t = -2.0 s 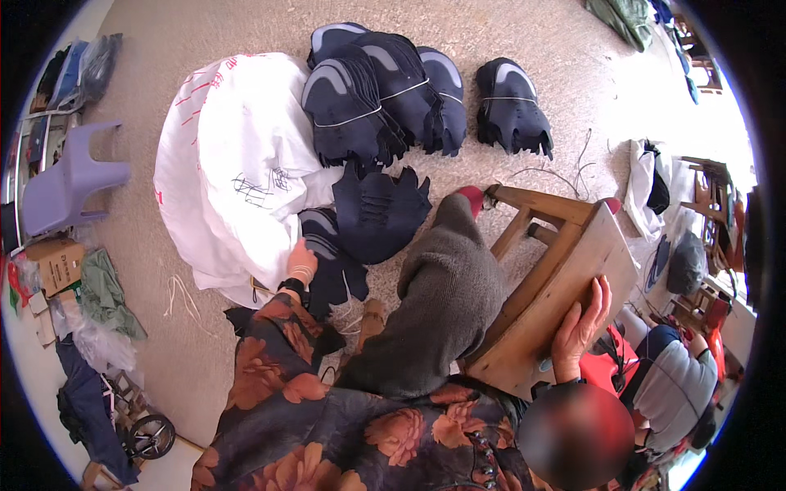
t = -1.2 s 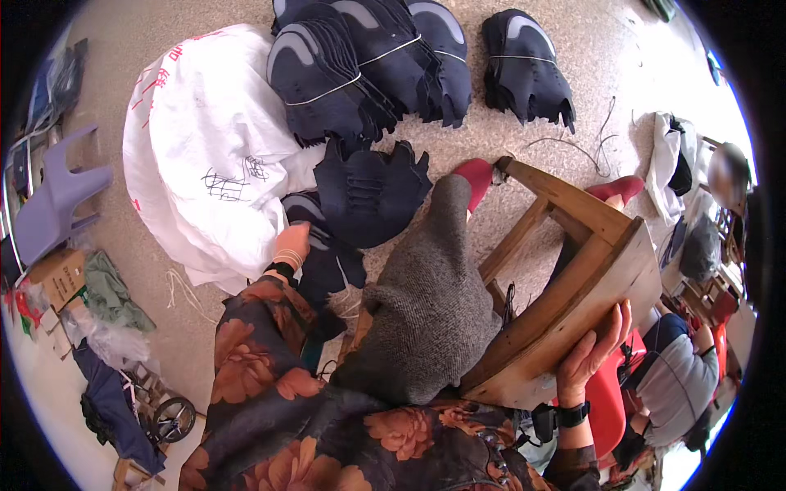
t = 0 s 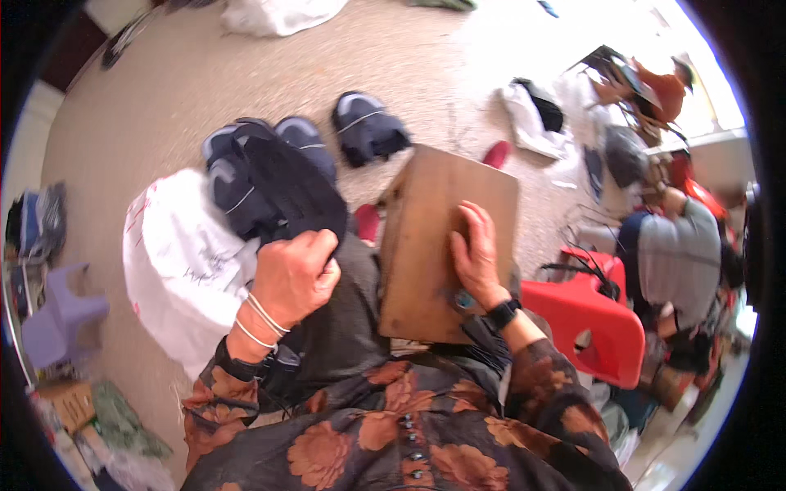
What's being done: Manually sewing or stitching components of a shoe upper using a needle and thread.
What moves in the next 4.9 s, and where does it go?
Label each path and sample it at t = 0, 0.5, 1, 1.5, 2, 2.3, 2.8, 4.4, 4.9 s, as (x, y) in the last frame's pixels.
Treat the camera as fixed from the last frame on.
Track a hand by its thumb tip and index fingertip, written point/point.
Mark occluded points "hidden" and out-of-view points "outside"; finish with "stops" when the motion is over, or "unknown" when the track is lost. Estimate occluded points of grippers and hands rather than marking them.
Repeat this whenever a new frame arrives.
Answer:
dark navy shoe upper: (292, 190) (457, 249) (456, 257) stops
thin black cord: hidden hidden hidden (497, 354) (501, 324) (466, 310) (471, 291) (457, 249) (449, 242)
left hand: (331, 257)/(324, 252) (458, 308)/(444, 297) (453, 301)/(438, 292) (477, 355)/(476, 346) (432, 285)/(420, 306) (376, 259)/(365, 234) (503, 346)/(490, 342) (436, 302)/(441, 287) (444, 305)/(454, 286)
right hand: (459, 234)/(464, 208) (511, 322)/(508, 316) (488, 342)/(488, 344) (520, 353)/(516, 356) (546, 349)/(541, 343) (520, 339)/(516, 336) (508, 348)/(509, 344) (457, 334)/(447, 337) (438, 332)/(433, 338)

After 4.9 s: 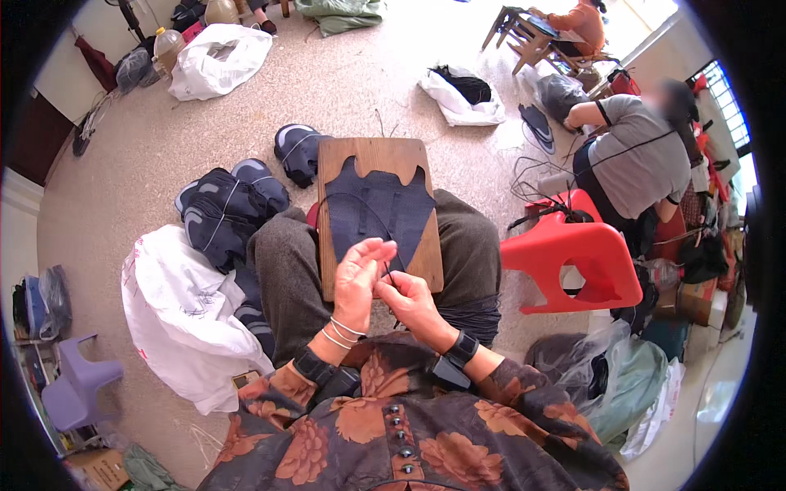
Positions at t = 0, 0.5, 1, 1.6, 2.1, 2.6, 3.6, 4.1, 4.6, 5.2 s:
thin black cord: (360, 201) (359, 200) (365, 199) (363, 200) (364, 199) (364, 198) (364, 200) (363, 202) (363, 204) (408, 295)
metal lacing needle: hidden (380, 276) (383, 278) (384, 282) (384, 283) (391, 287) (392, 293) (391, 283) (407, 251) (417, 216)
left hand: (374, 258)/(379, 239) (377, 269)/(383, 269) (377, 280)/(378, 276) (382, 284)/(382, 281) (380, 285)/(381, 284) (382, 287)/(382, 286) (383, 292)/(386, 290) (387, 287)/(388, 286) (314, 217)/(312, 202) (386, 249)/(393, 257)
right hand: (376, 284)/(377, 293) (386, 282)/(386, 288) (404, 280)/(395, 275) (396, 284)/(394, 283) (400, 285)/(397, 281) (407, 290)/(410, 285) (402, 297)/(405, 294) (398, 288)/(399, 280) (419, 262)/(411, 260) (413, 247)/(406, 234)

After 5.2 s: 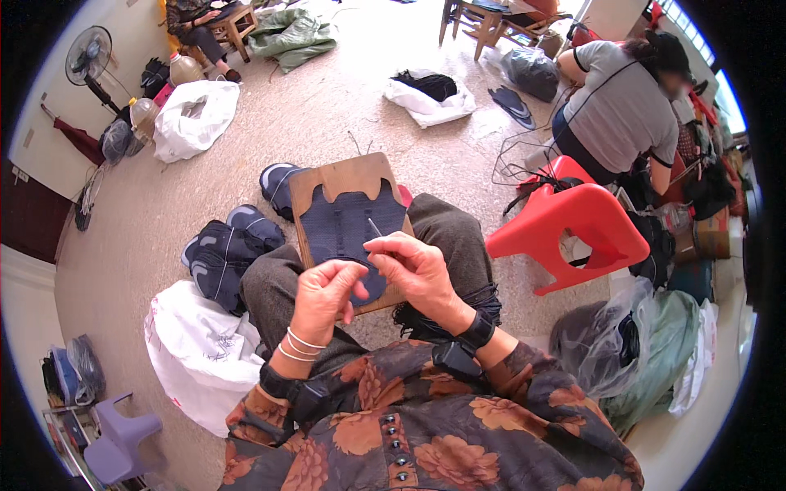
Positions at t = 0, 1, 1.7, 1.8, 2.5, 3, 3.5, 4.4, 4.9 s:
thin black cord: (383, 303) (362, 318) (363, 319) (363, 320) (342, 269) stops
metal lacing needle: (375, 228) (362, 264) (361, 266) (361, 267) (360, 269) (361, 270) (357, 276) (363, 266) (359, 269)
metal lacing needle: hidden hidden (351, 274) (350, 276) (350, 289) (353, 290) (352, 293) stops
left hand: (354, 265)/(365, 271) (324, 275)/(329, 257) (347, 278)/(345, 266) (345, 277)/(345, 269) (347, 292)/(347, 287) (348, 294)/(348, 290) (348, 296)/(349, 291) (349, 297)/(350, 295) (349, 300)/(351, 298)
right hand: (377, 258)/(368, 247) (361, 279)/(363, 276) (352, 283)/(353, 281) (353, 283)/(352, 284) (366, 289)/(362, 285) (366, 290)/(364, 287) (364, 296)/(361, 293) stops

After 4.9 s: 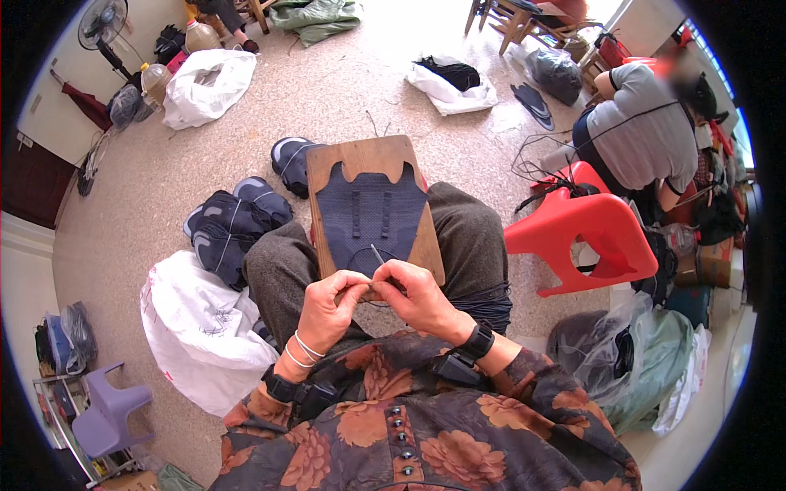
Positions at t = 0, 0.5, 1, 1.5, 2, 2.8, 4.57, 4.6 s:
thin black cord: (362, 250) (368, 267) (372, 262) (369, 264) (363, 282) (364, 298) (374, 309) (375, 308)
metal lacing needle: (377, 254) (431, 202) (456, 197) (368, 220) (364, 229) (361, 231) (386, 232) (387, 231)
metal lacing needle: (370, 285) (306, 227) (314, 205) (348, 232) (347, 234) (350, 233) hidden hidden
left hand: (363, 286)/(366, 284) (293, 222)/(298, 219) (312, 207)/(315, 207) (341, 234)/(340, 232) (340, 235)/(339, 235) (343, 235)/(341, 233) (380, 240)/(378, 230) (380, 240)/(378, 230)
right hand: (379, 282)/(379, 282) (429, 228)/(417, 215) (463, 204)/(456, 208) (377, 224)/(374, 224) (376, 228)/(374, 231) (373, 231)/(372, 230) (401, 229)/(405, 231) (401, 230)/(405, 231)

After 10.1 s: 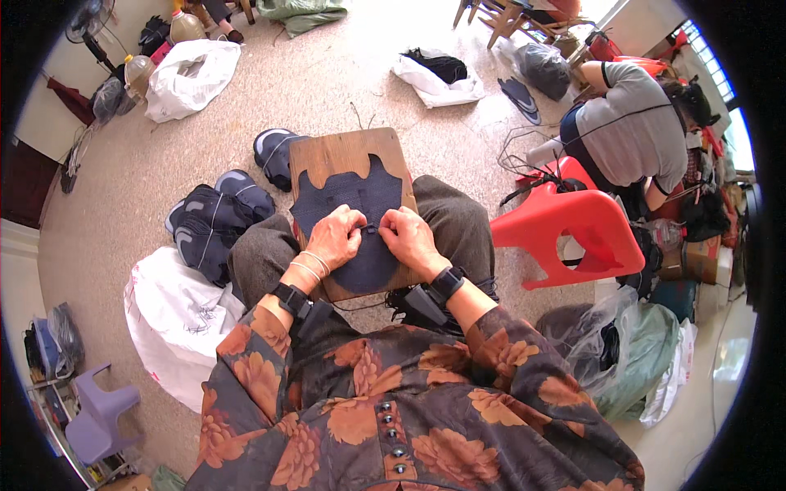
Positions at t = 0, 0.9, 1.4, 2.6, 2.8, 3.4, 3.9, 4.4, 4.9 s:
thin black cord: (357, 308) (358, 306) (338, 223) (364, 227) (367, 225) (361, 232) (368, 237) (350, 224) (350, 224)
metal lacing needle: (368, 228) (370, 226) (264, 212) (349, 216) (363, 217) (381, 218) (388, 211) (351, 206) (350, 211)
left hand: (356, 229)/(361, 225) (362, 225)/(360, 223) (263, 212)/(259, 213) (330, 217)/(328, 216) (358, 226)/(354, 222) (337, 238)/(332, 237) (349, 237)/(343, 227) (347, 230)/(340, 216) (340, 225)/(338, 225)
right hand: (383, 230)/(386, 228) (382, 228)/(385, 223) (387, 229)/(387, 223) (411, 201)/(412, 183) (385, 226)/(374, 209) (385, 225)/(385, 225) (393, 221)/(386, 223) (363, 214)/(364, 212) (363, 219)/(359, 214)

